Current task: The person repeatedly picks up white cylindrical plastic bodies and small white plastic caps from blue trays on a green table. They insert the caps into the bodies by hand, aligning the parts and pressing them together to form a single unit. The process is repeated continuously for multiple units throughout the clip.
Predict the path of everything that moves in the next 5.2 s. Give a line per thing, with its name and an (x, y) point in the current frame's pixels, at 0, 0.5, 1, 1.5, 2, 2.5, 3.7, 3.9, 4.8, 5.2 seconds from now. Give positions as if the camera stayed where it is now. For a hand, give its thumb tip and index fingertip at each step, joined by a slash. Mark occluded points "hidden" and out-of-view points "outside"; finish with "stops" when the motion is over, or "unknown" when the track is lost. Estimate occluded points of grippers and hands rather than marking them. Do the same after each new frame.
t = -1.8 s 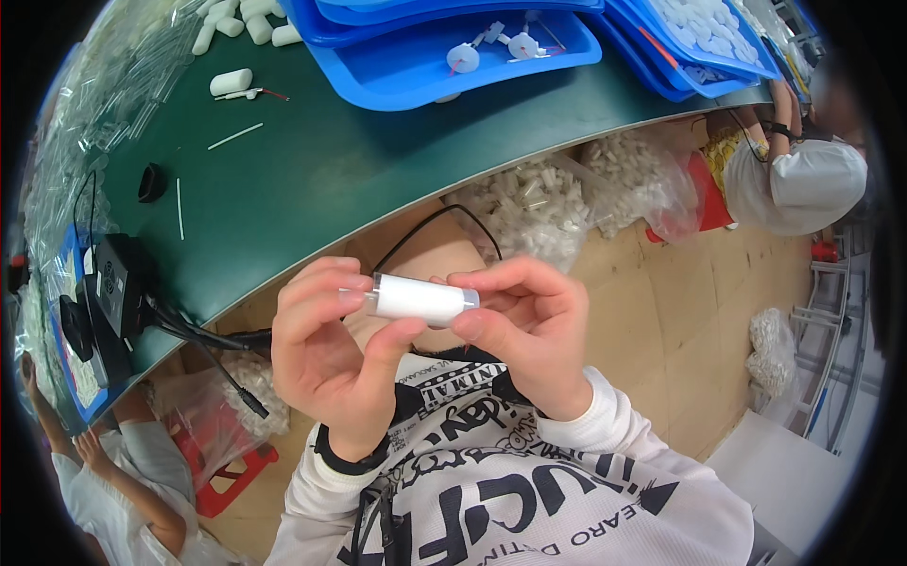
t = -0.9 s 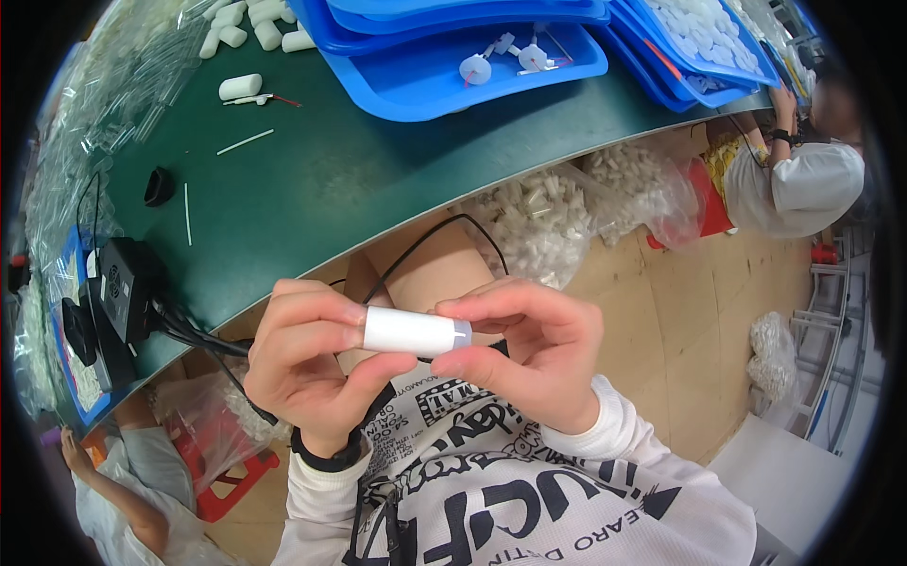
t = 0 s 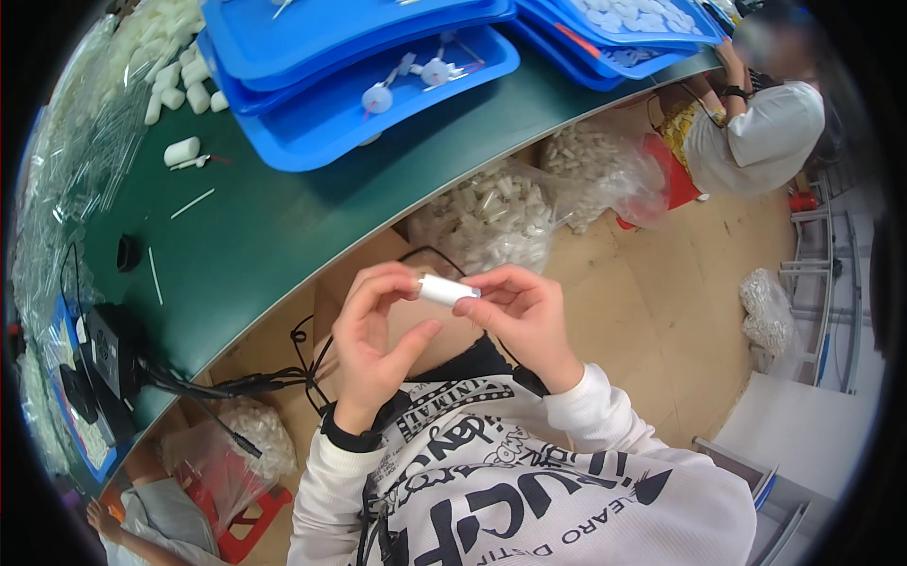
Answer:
white cylinder: (181, 151) (181, 151) (181, 151) (175, 138) (120, 474) (213, 315) (337, 296) (347, 266) (326, 309) (338, 296)
white cap with stem and wires: hidden hidden hidden hidden outside outside (403, 283) (415, 246) (386, 283) (374, 271)
clear plastic tube: hidden hidden hidden hidden hidden (185, 351) (270, 341) (295, 330) (315, 327) (324, 315)
left hand: (440, 328)/(415, 282) (273, 472)/(236, 399) (121, 196)/(110, 190) (175, 152)/(173, 124) (142, 497)/(111, 509) (231, 332)/(194, 350) (324, 338)/(290, 327) (325, 331)/(301, 296) (350, 334)/(309, 304) (352, 325)/(306, 295)
right hand: (463, 307)/(464, 284) (513, 207)/(527, 203) (521, 214)/(522, 208) (586, 15)/(575, 4) outside outside (370, 303)/(329, 265) (376, 277)/(336, 238) (350, 300)/(316, 290) (347, 306)/(335, 265)

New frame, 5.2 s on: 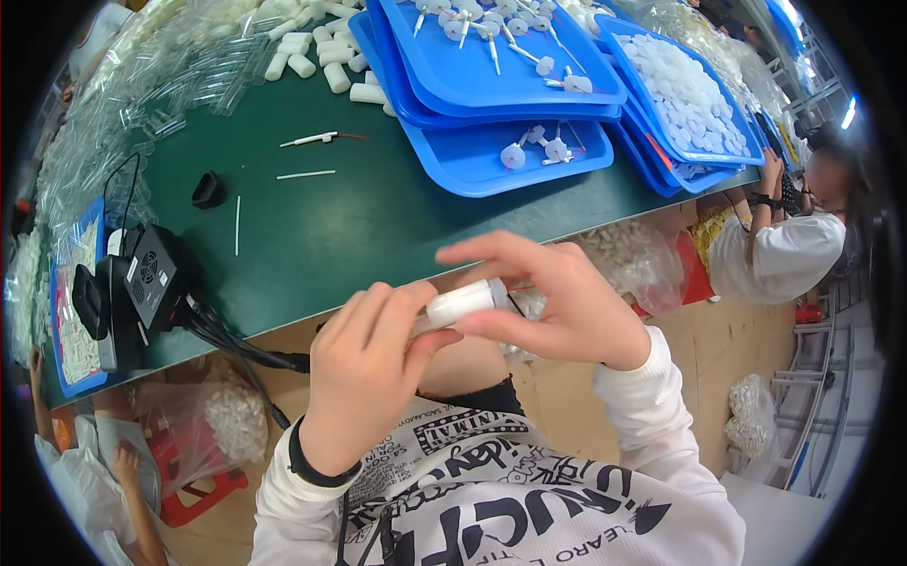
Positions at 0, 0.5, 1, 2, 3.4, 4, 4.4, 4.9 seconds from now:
white cylinder: (459, 304) (426, 337) (439, 354) (437, 367) (410, 322) stops
white cap with stem and wires: (497, 293) (463, 327) (467, 345) (481, 359) (410, 307) stops
clear plastic tube: (429, 317) (419, 340) (436, 355) (435, 368) (410, 322) stops
left hand: (449, 332)/(421, 296) (435, 358)/(424, 313) (441, 370)/(438, 327) (452, 382)/(453, 351) (395, 319)/(421, 310) (396, 314)/(439, 328) (399, 318)/(443, 320) (398, 310)/(438, 322)
right hand: (469, 314)/(461, 279) (475, 343)/(462, 304) (472, 354)/(461, 323) (480, 378)/(479, 345) (409, 339)/(395, 346) (417, 336)/(404, 349) (418, 336)/(406, 356) (427, 318)/(405, 364)

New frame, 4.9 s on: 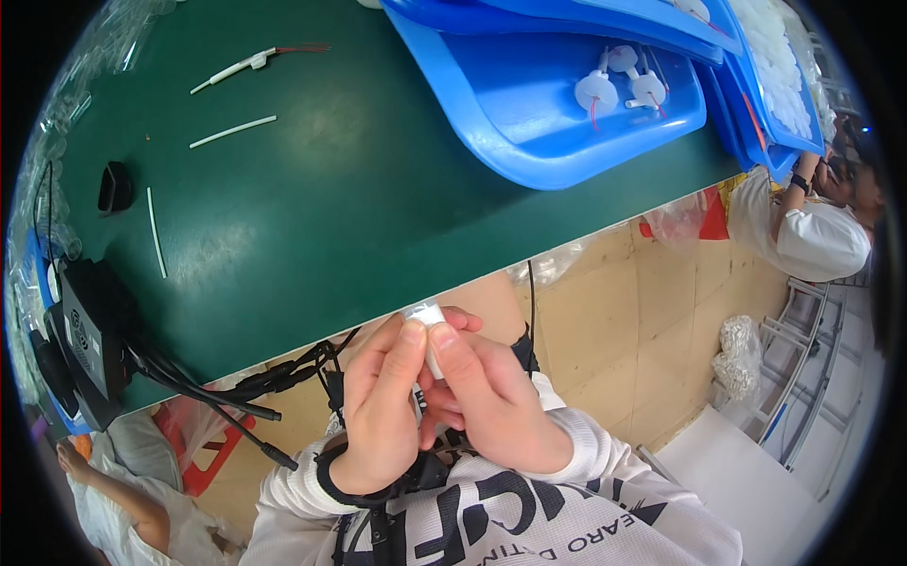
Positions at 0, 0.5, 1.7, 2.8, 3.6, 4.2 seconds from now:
white cylinder: (429, 325) (445, 324) (527, 363) hidden hidden hidden
white cap with stem and wires: (422, 307) (433, 304) (564, 341) hidden hidden hidden
clear plastic tube: (429, 325) (445, 324) (527, 363) hidden hidden hidden
clear plastic tube: hidden hidden hidden hidden outside (308, 512)
left hand: (405, 319)/(459, 319) (420, 320)/(460, 300) (516, 374)/(499, 381) (152, 41)/(144, 30) outside (512, 454)/(375, 528)
right hand: (447, 327)/(419, 382) (457, 338)/(425, 356) (562, 358)/(552, 305) (611, 226)/(612, 225) outside outside

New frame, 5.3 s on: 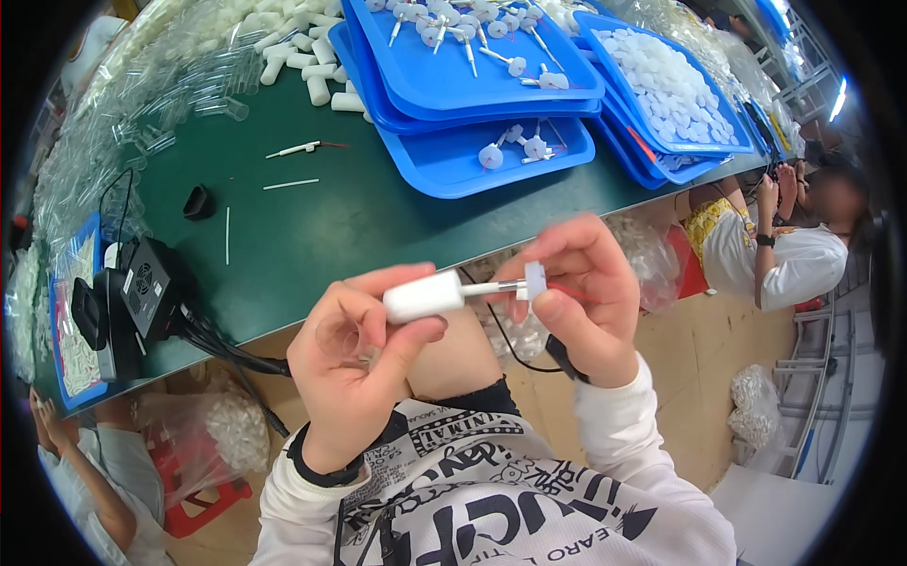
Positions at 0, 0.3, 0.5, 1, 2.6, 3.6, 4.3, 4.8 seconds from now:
white cylinder: (424, 297) (438, 309) (433, 314) (425, 320) (457, 328) (443, 374) (428, 378) (430, 385)
white cap with stem and wires: (531, 282) (477, 283) (471, 288) (464, 302) (492, 313) (464, 364) (461, 363) (458, 370)
clear plastic tube: (354, 347) (373, 354) (374, 362) (366, 371) (431, 340) (441, 375) (428, 378) (430, 385)
left hand: (422, 320)/(381, 334) (441, 331)/(391, 342) (439, 329)/(389, 348) (430, 334)/(383, 356) (420, 352)/(411, 333) (443, 388)/(431, 344) (437, 390)/(446, 381) (441, 393)/(450, 386)
right hand: (535, 292)/(523, 243) (478, 290)/(480, 264) (473, 292)/(478, 279) (459, 336)/(468, 289) (467, 328)/(467, 317) (471, 368)/(456, 340) (464, 399)/(462, 340) (459, 392)/(453, 358)

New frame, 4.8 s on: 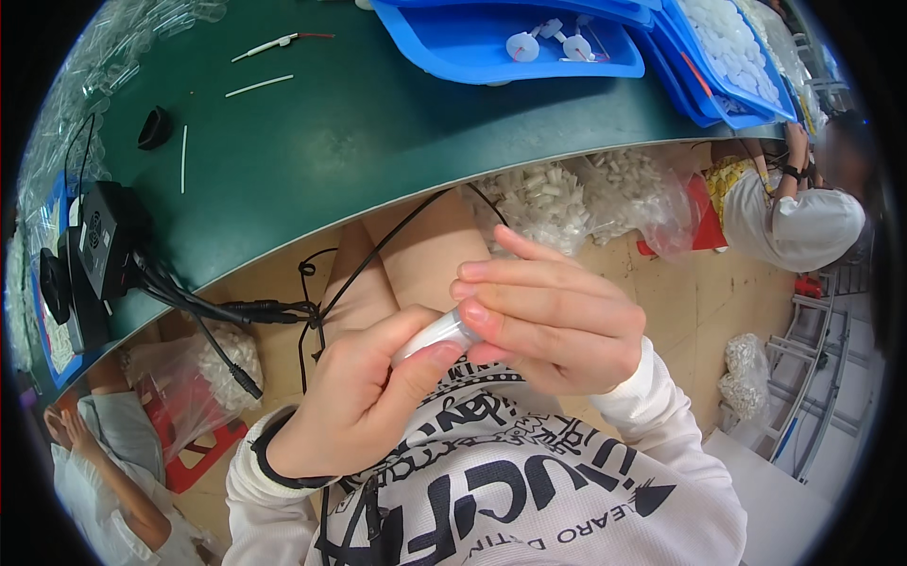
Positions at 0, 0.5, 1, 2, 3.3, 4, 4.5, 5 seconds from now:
white cylinder: (432, 340) (451, 345) (439, 340) (460, 342) (461, 349) (462, 305) (466, 294) (467, 306)
white cap with stem and wires: (469, 321) (478, 312) (460, 311) (483, 334) (497, 341) (482, 294) (512, 279) (520, 302)
clear plastic tube: (432, 340) (451, 345) (439, 340) (460, 342) (461, 349) (462, 305) (463, 295) (464, 306)
left hand: (446, 350)/(457, 339) (425, 326)/(481, 359) (428, 326)/(459, 368) (451, 347)/(432, 307) (415, 351)/(455, 314) (433, 313)/(448, 277) (464, 312)/(428, 271) (454, 328)/(416, 305)
right hand: (470, 350)/(466, 307) (482, 349)/(472, 287) (490, 338)/(477, 303) (459, 364)/(477, 286) (471, 361)/(487, 289) (461, 321)/(497, 244) (473, 312)/(504, 216) (476, 335)/(518, 277)

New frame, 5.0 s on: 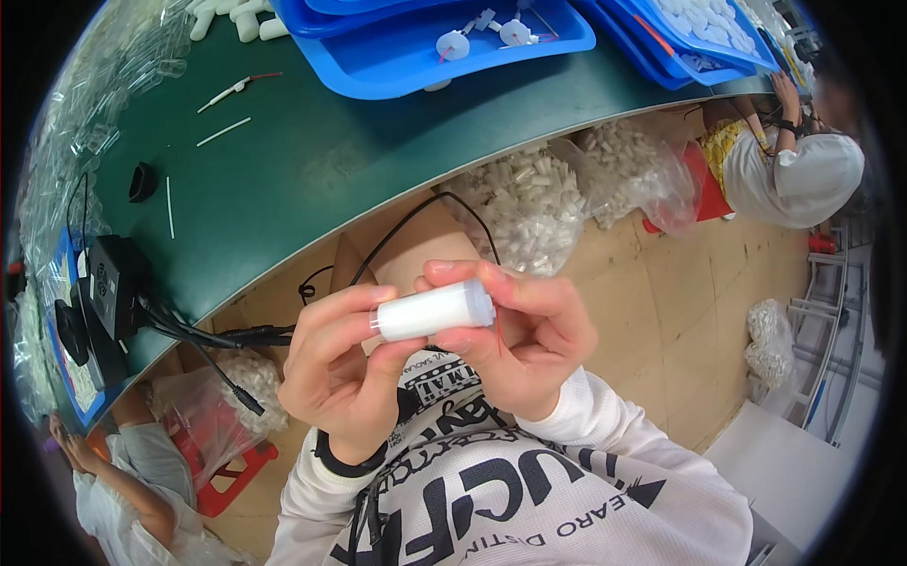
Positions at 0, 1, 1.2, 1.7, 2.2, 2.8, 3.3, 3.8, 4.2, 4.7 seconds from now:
white cylinder: (427, 313) (436, 261) (435, 244) (564, 180) hidden hidden hidden hidden hidden hidden
white cap with stem and wires: (480, 303) (475, 245) (459, 225) (575, 172) hidden hidden hidden hidden hidden hidden
clear plastic tube: (424, 313) (436, 261) (435, 244) (564, 180) hidden hidden hidden hidden hidden hidden
white cylinder: hidden hidden hidden hidden hidden hidden (119, 25) (220, 261) (333, 268) (392, 275)
white cap with stem and wires: hidden hidden hidden hidden hidden hidden outside outside (462, 230) (486, 242)
clear plastic tube: hidden hidden hidden hidden (93, 102) (269, 6) hidden (155, 299) (237, 321) (303, 333)
left hand: (422, 334)/(379, 317) (397, 284)/(393, 265) (392, 266)/(401, 257) (449, 375)/(444, 278) (96, 127)/(94, 90) (283, 20)/(264, 33) unknown
right hand: (438, 340)/(470, 279) (449, 282)/(483, 212) (445, 259)/(472, 212) (571, 177)/(582, 162) (542, 165)/(559, 160) (659, 155)/(656, 140) outside outside (455, 242)/(443, 218) (461, 267)/(447, 172)

